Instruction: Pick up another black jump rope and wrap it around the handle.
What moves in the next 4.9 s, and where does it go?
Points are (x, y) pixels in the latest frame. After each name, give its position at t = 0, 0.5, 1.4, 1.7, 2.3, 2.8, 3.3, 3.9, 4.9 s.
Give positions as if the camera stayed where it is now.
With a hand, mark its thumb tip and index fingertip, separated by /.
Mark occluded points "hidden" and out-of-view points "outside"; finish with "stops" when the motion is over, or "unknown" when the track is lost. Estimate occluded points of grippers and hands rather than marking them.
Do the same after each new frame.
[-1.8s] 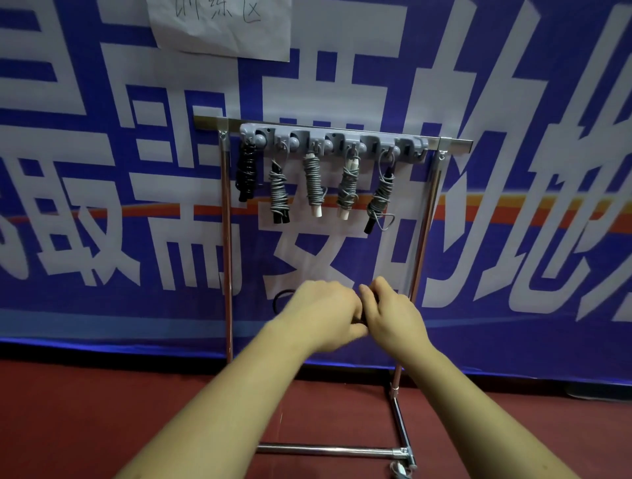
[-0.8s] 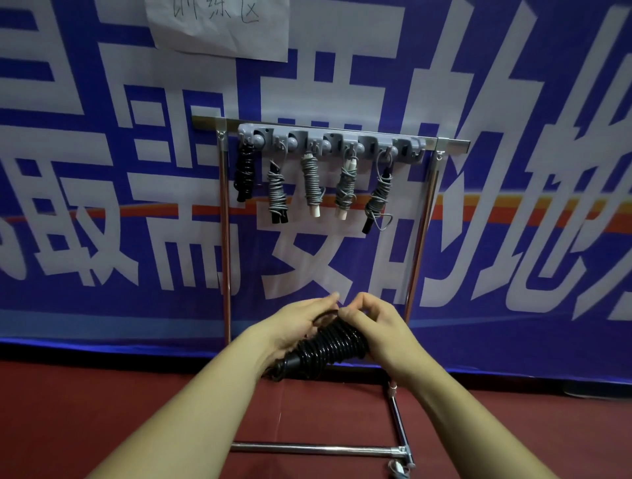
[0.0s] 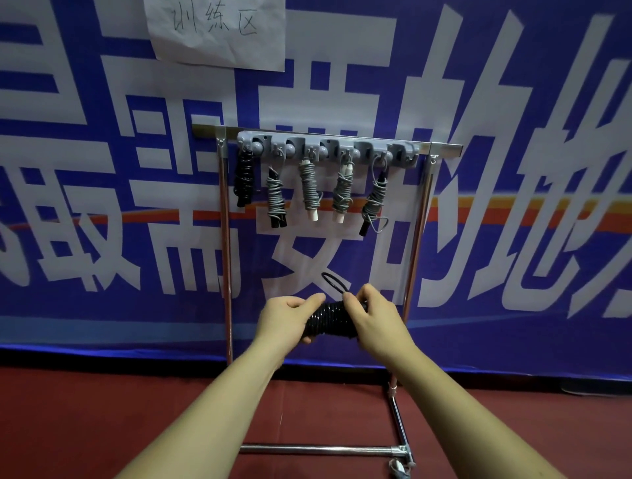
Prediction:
black jump rope: (331, 320) (314, 344) (316, 340) (327, 334) (328, 330) (323, 333) (312, 330) (309, 335) (306, 357)
left hand: (323, 292)/(320, 316) (332, 333)/(334, 363) (336, 330)/(341, 328) (348, 344)/(352, 323) (338, 348)/(332, 343) (335, 338)/(322, 337) (321, 303)/(321, 327) (314, 318)/(312, 336) (323, 336)/(320, 354)
right hand: (345, 291)/(354, 309) (338, 309)/(343, 327) (342, 316)/(342, 326) (340, 316)/(346, 324) (341, 319)/(339, 328) (331, 320)/(336, 328) (350, 315)/(343, 324) (338, 328)/(346, 337) (345, 345)/(334, 344)

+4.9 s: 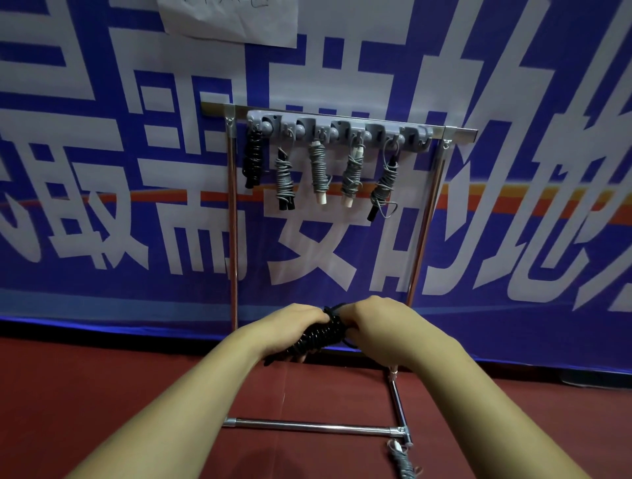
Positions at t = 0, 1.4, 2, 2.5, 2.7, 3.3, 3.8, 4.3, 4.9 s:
black jump rope: (313, 336) (306, 318) (314, 320) (334, 326) (338, 328) (337, 329) (346, 313) (358, 255) (398, 212)
left hand: (330, 316)/(326, 334) (313, 290)/(323, 313) (321, 286)/(332, 303) (334, 304)/(338, 312) (362, 347)/(338, 330) (351, 358)/(331, 320) (356, 341)/(339, 287) (357, 243)/(363, 251) (394, 199)/(401, 205)
right hand: (351, 325)/(341, 324) (336, 307)/(325, 292) (329, 297)/(324, 292) (341, 303)/(345, 319) (340, 308)/(341, 318) (341, 290)/(345, 304) (353, 289)/(337, 305) (362, 272)/(372, 248) (393, 209)/(405, 184)

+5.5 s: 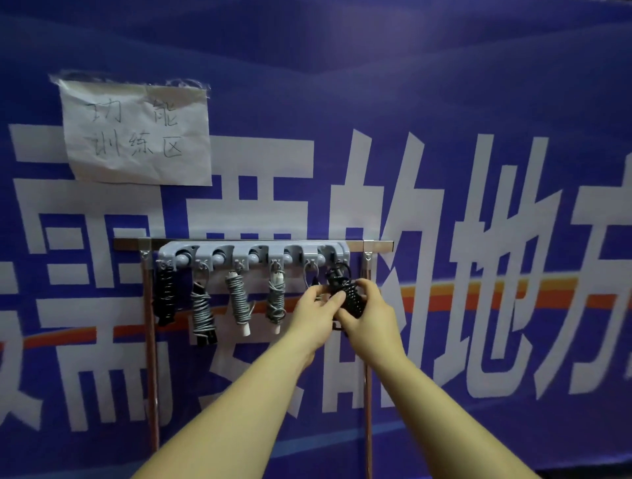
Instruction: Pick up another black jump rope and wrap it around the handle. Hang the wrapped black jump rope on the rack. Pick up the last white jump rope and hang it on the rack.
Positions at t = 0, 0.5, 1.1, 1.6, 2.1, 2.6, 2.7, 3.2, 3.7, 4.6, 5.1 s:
black jump rope: (347, 296) (344, 288) (340, 293) (344, 279) stops
white-handled jump rope with grey cord: outside outside outside outside outside outside outside outside outside (295, 299) (312, 298)
left hand: (341, 296)/(338, 291) (343, 276)/(341, 279) (337, 297)/(325, 285) (360, 425)/(363, 419) outside outside outside outside outside (292, 291)/(290, 287) (312, 280)/(303, 262)
right hand: (339, 306)/(352, 279) (344, 283)/(353, 268) (342, 300)/(357, 279) (364, 427)/(368, 412) outside outside outside outside outside (299, 282)/(296, 281) (319, 278)/(316, 282)

